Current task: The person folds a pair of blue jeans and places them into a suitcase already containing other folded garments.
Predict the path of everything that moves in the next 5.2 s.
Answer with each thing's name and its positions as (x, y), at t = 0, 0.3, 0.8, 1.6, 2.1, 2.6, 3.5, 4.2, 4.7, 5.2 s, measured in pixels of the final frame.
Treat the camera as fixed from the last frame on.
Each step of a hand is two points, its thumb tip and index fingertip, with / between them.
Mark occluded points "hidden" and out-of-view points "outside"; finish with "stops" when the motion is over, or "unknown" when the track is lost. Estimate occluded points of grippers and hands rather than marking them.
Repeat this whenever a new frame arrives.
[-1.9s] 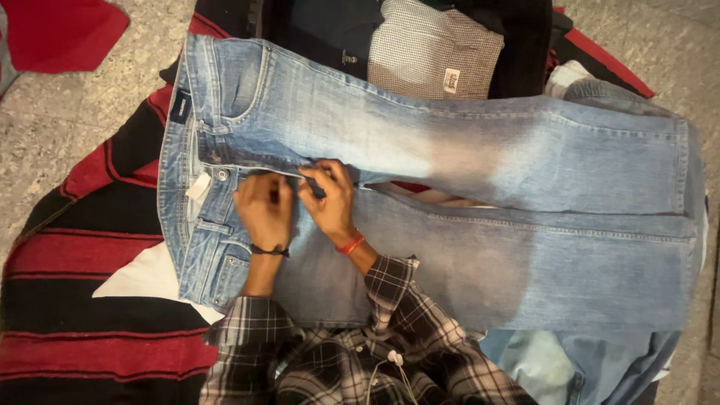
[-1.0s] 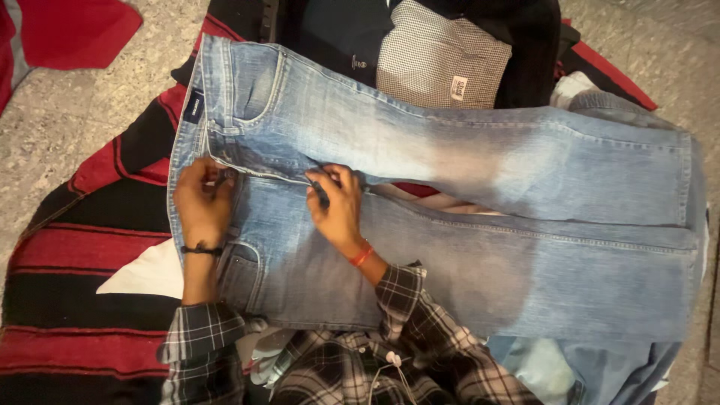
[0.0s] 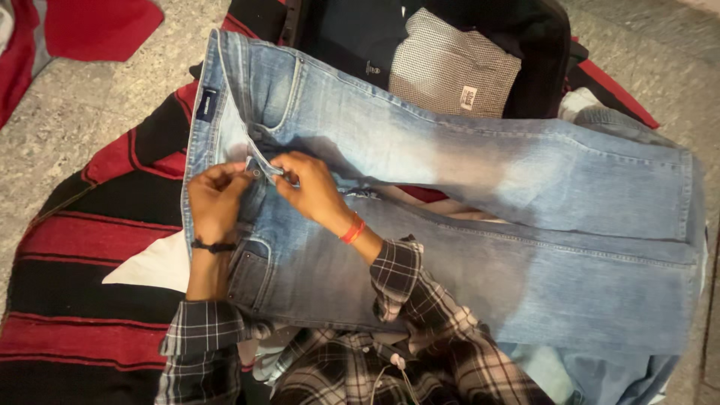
left hand: (246, 175)/(246, 166) (249, 180)/(248, 171) (262, 187)/(243, 173) (275, 191)/(245, 176) (282, 192)/(274, 180) (284, 196)/(275, 189) (275, 178)/(264, 186) (267, 179)/(267, 191) (263, 176)/(255, 173) (246, 165)/(242, 179)
right hand: (274, 181)/(270, 165) (278, 186)/(275, 173) (284, 191)/(287, 181) (293, 199)/(297, 186) (306, 187)/(298, 184) (293, 196)/(294, 188) (284, 191)/(282, 184) (279, 187)/(285, 185) (279, 183)/(281, 183) (321, 224)/(308, 208)

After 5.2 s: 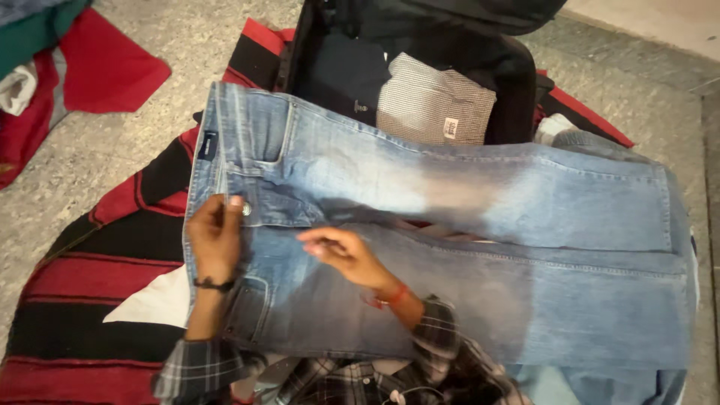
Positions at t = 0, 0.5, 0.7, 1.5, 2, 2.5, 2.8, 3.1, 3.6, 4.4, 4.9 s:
light blue jeans with leather patch: (399, 245) (400, 244) (401, 239) (403, 239) (410, 251) (422, 260) (409, 280) (405, 281) (394, 284) (360, 272) (373, 266)
left hand: (240, 198)/(236, 213) (220, 170)/(212, 173) (228, 144)/(212, 154) (210, 122)/(195, 113) (330, 134)/(336, 112) (304, 178)/(299, 171) (279, 330)/(287, 318) (282, 340)/(285, 324) (178, 214)/(156, 210) (107, 258)/(107, 252) (237, 197)/(229, 188)
right hand: (315, 253)/(302, 238) (507, 211)/(500, 202) (515, 165)/(514, 157) (544, 178)/(557, 156) (601, 188)/(607, 171) (672, 232)/(687, 229) (602, 358)/(622, 343) (587, 371)/(595, 353) (419, 243)/(418, 231) (409, 212)/(413, 210) (391, 200)/(397, 200)

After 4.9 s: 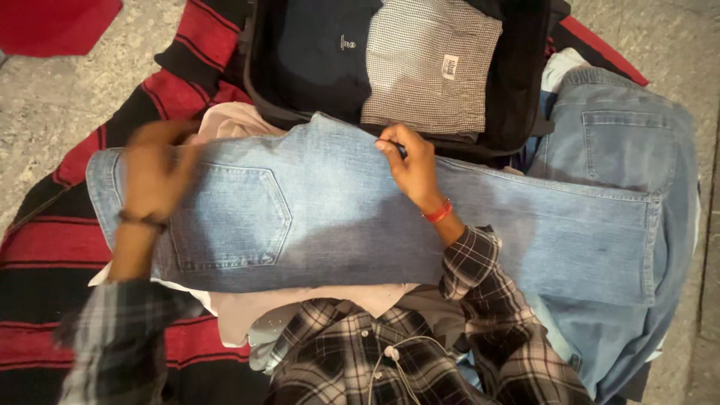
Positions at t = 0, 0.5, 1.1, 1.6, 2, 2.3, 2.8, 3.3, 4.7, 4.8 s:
light blue jeans with leather patch: (360, 214) (362, 204) (371, 213) (373, 202) (380, 179) (375, 184) (385, 174) (385, 174) (384, 181) (390, 178)
pale cream button shirt: (270, 304) (270, 304) (270, 304) (270, 304) (270, 304) (270, 304) (371, 284) (380, 287) (407, 315) (407, 315)
left hand: (200, 143)/(192, 134) (302, 130)/(274, 124) (300, 145)/(272, 134) (286, 127)/(268, 114) (285, 106)/(259, 98) (383, 266)/(375, 234) (436, 347)/(446, 329) (437, 374)/(454, 354) (366, 157)/(372, 116) (372, 159)/(375, 118)
right hand: (377, 141)/(383, 140) (390, 147)/(397, 129) (527, 187)/(539, 172) (650, 220)/(661, 205) (675, 155)/(693, 151) (583, 194)/(596, 195) (460, 269)/(462, 251) (562, 295)/(576, 281) (662, 177)/(656, 195) (679, 192)/(673, 210)

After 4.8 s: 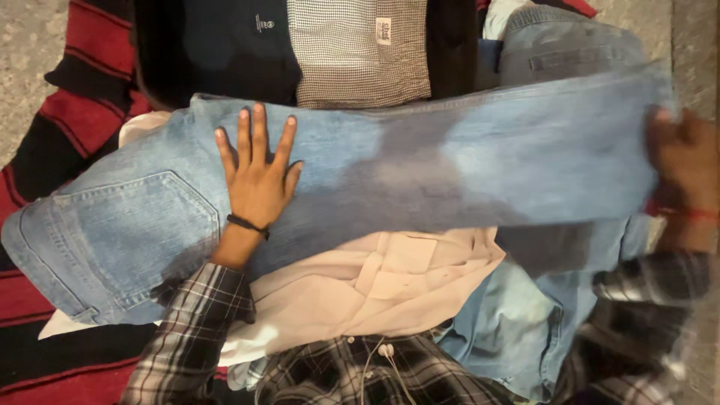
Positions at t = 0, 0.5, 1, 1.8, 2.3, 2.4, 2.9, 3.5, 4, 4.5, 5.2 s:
light blue jeans with leather patch: (326, 180) (326, 219) (275, 229) (265, 229) (265, 231) (266, 232) (224, 235) (205, 241) (208, 236) (212, 227) (282, 252)
left hand: (302, 163)/(291, 120) (383, 231)/(389, 196) (398, 208)/(410, 226) (395, 231)/(362, 200) (409, 232)/(388, 195) (409, 232)/(389, 195) (341, 206)/(362, 208) (293, 254)/(270, 229) (2, 252)/outside (18, 229)/(40, 230) (108, 299)/(98, 284)
right hand: (625, 132)/(623, 151) (655, 196)/(674, 215) (499, 238)/(493, 197) (442, 209)/(449, 175) (474, 228)/(486, 205) (471, 238)/(477, 205) (352, 298)/(361, 238) (365, 287)/(340, 252) (346, 182)/(352, 167) (355, 171)/(345, 176) (436, 194)/(461, 153)

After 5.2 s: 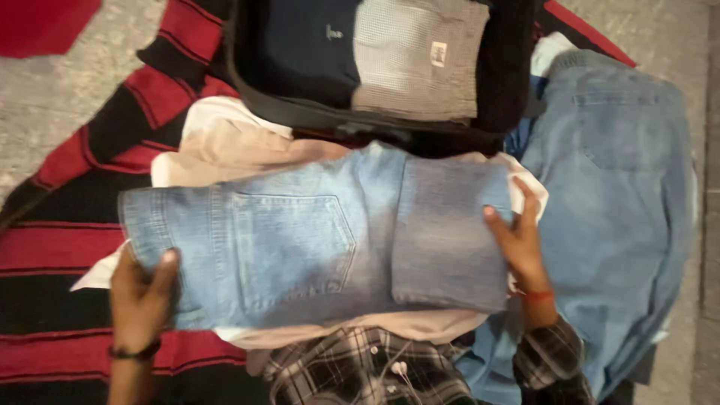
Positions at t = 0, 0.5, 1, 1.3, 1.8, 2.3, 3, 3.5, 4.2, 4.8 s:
light blue jeans with leather patch: (326, 242) (337, 245) (404, 222) (419, 227) (439, 229) (437, 235) (449, 234) (448, 201) (427, 203) (409, 173)
left hand: (172, 255)/(164, 241) (208, 261)/(203, 250) (376, 257)/(390, 219) (444, 319)/(462, 269) (461, 307)/(476, 273) (430, 291)/(449, 266) (384, 227)/(360, 195) (377, 218)/(385, 180) (366, 197)/(370, 169) (370, 225)/(354, 191)
right hand: (481, 208)/(509, 173) (427, 245)/(435, 210) (442, 258)/(395, 223) (473, 281)/(475, 261) (511, 276)/(533, 221) (489, 261)/(517, 220) (502, 243)/(516, 207) (517, 221)/(572, 188) (485, 230)/(470, 216) (423, 245)/(422, 225)

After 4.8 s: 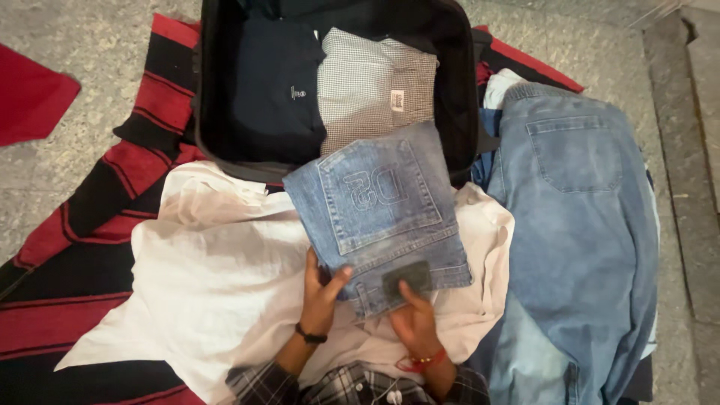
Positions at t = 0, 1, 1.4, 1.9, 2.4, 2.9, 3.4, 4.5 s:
light blue jeans with leather patch: (380, 216) (386, 209) (391, 76) (383, 88) (384, 101) (389, 95) (395, 98) (387, 93)
left hand: (347, 268)/(330, 237) (342, 233)/(316, 192) (349, 84)/(333, 58) (352, 106)/(331, 93) (351, 113)/(330, 97) (354, 100)/(325, 62) (396, 77)/(393, 40) (388, 101)/(387, 74)
right hand: (404, 283)/(402, 264) (449, 240)/(448, 212) (448, 104)/(439, 89) (424, 104)/(422, 104) (427, 109)/(431, 100) (419, 84)/(441, 43) (418, 60)/(437, 35) (396, 88)/(404, 61)

